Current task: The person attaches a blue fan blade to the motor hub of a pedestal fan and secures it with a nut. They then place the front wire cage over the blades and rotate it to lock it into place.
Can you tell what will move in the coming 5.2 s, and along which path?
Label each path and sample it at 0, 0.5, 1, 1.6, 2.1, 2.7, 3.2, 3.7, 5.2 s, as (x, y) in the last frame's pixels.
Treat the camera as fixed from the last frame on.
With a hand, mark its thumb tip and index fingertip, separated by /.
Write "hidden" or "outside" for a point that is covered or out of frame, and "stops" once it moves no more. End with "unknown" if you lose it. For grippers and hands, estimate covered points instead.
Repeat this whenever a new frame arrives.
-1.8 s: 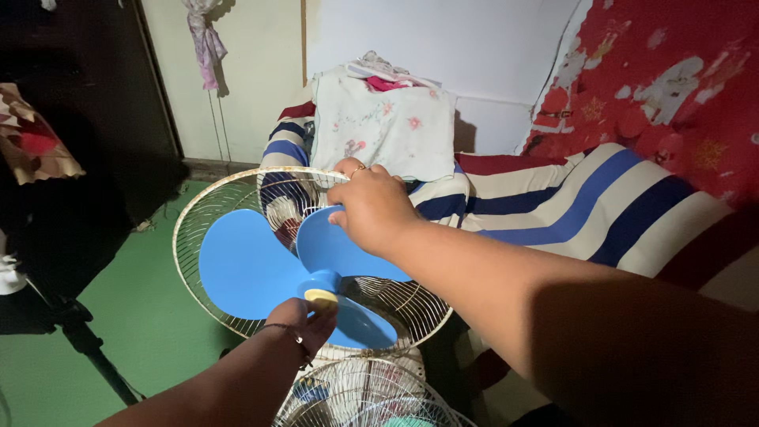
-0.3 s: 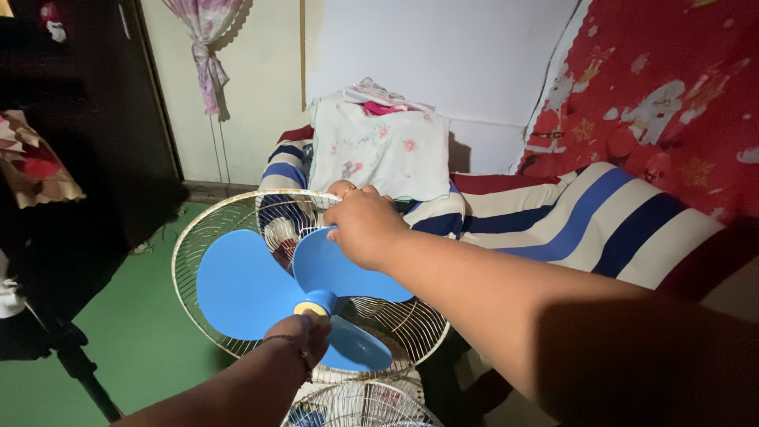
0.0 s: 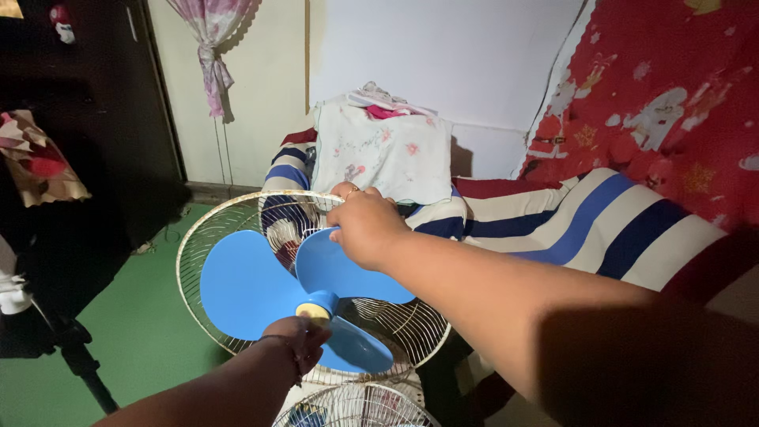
left hand: (302, 317)/(313, 323) (320, 319)/(310, 330) (317, 312)/(313, 330) (321, 321)/(307, 333) (310, 309)/(300, 336) (304, 308)/(310, 326) (306, 309)/(312, 328) (319, 310)/(310, 331) (316, 305)/(316, 326)

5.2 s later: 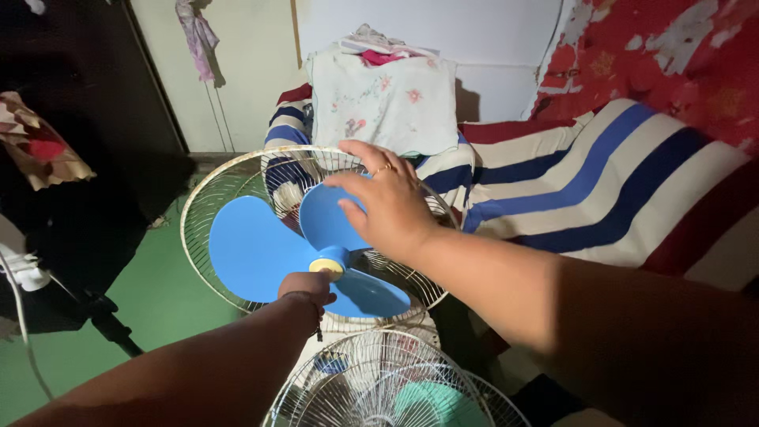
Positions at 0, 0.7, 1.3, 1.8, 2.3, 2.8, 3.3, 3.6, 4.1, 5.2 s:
left hand: (328, 267)/(330, 287) (337, 269)/(324, 292) (327, 272)/(327, 287) (333, 277)/(310, 288) (341, 281)/(314, 286) (341, 280)/(313, 288) (343, 276)/(320, 293) (323, 271)/(322, 300) (317, 271)/(316, 300) (337, 274)/(309, 293)
right hand: (346, 208)/(333, 187) (355, 210)/(342, 168) (355, 214)/(345, 171) (362, 196)/(346, 183) stops

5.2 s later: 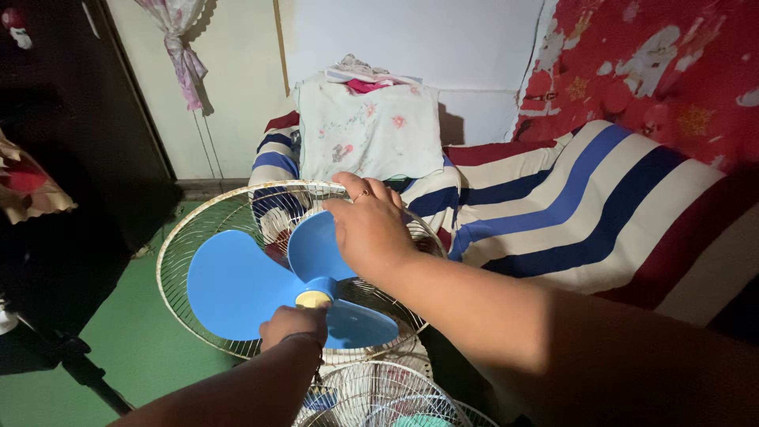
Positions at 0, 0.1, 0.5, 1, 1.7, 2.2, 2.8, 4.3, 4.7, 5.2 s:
left hand: (322, 301)/(295, 322) (312, 298)/(300, 325) (325, 302)/(295, 309) (323, 300)/(303, 317) (310, 299)/(302, 325) (309, 296)/(302, 321) (318, 299)/(301, 322) (322, 297)/(301, 316) (320, 295)/(319, 322) (325, 299)/(296, 308)
right hand: (341, 221)/(326, 207) (339, 222)/(326, 207) (341, 222)/(328, 208) (342, 222)/(329, 209) (343, 221)/(327, 208) (342, 222)/(326, 209) (344, 222)/(329, 208) (338, 217)/(327, 211) (338, 216)/(330, 214) (335, 207)/(326, 208)

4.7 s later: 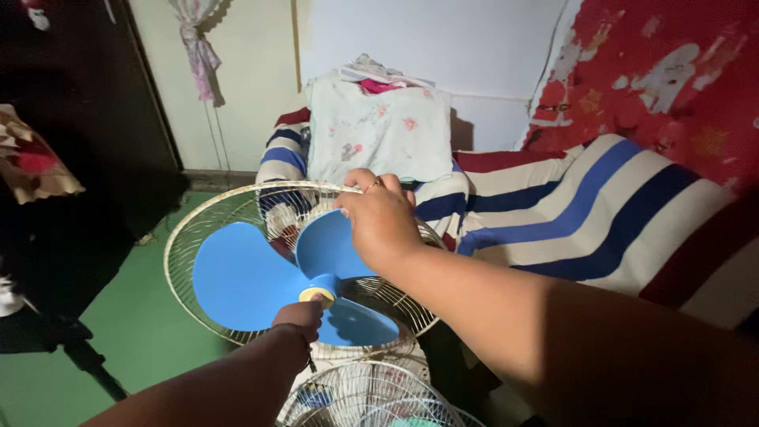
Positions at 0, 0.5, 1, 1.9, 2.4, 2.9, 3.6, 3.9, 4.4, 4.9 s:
blue three-wing fan blade: (307, 279) (305, 276) (308, 273) (309, 271) (309, 275) (320, 263) stops
cream front wire fan cage: (371, 400) (371, 400) (371, 400) (371, 400) (371, 400) (371, 400) (371, 400) (371, 400) outside outside
left hand: (321, 293)/(319, 320) (328, 297)/(298, 305) (310, 290)/(313, 304) (321, 294)/(316, 320) (308, 299)/(316, 317) (300, 312)/(307, 328) (285, 382)/(282, 405) (293, 379)/(289, 404) outside outside
right hand: (346, 214)/(338, 212) (342, 205)/(333, 206) (339, 206)/(335, 200) (339, 206)/(334, 203) (342, 207)/(336, 202) (372, 241)/(367, 216) outside outside outside (494, 401)/(503, 399)

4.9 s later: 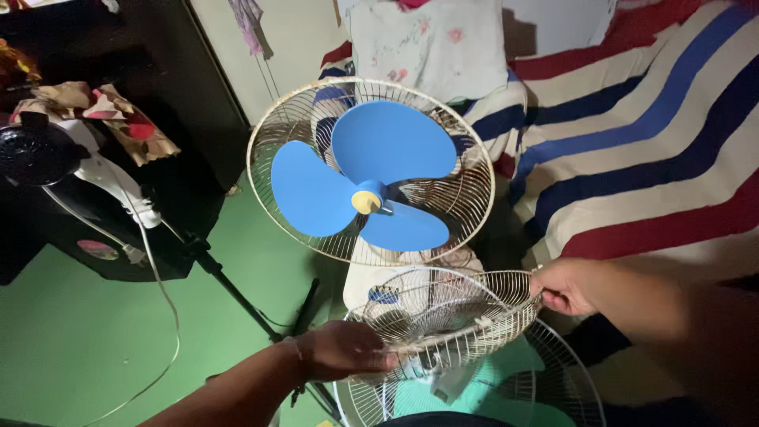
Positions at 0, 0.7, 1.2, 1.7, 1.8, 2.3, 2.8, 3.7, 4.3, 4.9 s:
cream front wire fan cage: (441, 323) (318, 276) (273, 161) (249, 194) (247, 201) (204, 230) (257, 179) (271, 177) (260, 173) (243, 173)
left hand: (390, 363)/(369, 366) (266, 205)/(272, 222) (141, 92)/(143, 119) (173, 101)/(186, 134) (180, 104)/(191, 139) (185, 157)/(185, 186) (214, 95)/(213, 112) (253, 104)/(231, 120) (246, 161)/(209, 150) (238, 170)/(224, 188)
right hand: (527, 296)/(536, 293) (510, 186)/(521, 226) (484, 117)/(486, 130) (402, 99)/(430, 70) (389, 106)/(408, 90) (352, 223)/(385, 126) (368, 167)/(406, 77) (380, 168)/(416, 84) (380, 166)/(415, 81) (374, 161)/(417, 77)

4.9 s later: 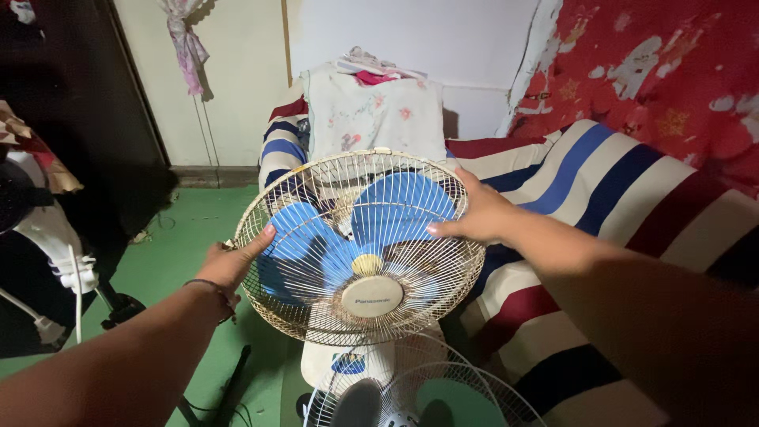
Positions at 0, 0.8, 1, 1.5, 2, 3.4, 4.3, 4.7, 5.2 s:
cream front wire fan cage: (361, 249) (356, 247) (351, 244) (345, 241) (343, 240) (375, 250) (373, 250) (377, 249) (414, 237)
left hand: (271, 232)/(224, 248) (217, 236)/(236, 252) (218, 230)/(235, 266) (229, 229)/(231, 252) (221, 233)/(236, 268) (404, 165)/(364, 151) (400, 217)/(368, 154) (397, 214)/(374, 156) (397, 219)/(374, 155)
right hand: (431, 234)/(458, 164) (389, 231)/(397, 143) (388, 231)/(397, 144) (387, 229)/(396, 144) (386, 228)/(394, 141) (455, 249)/(479, 208) (475, 255)/(465, 242) (468, 280)/(458, 290) (451, 292)/(432, 310)

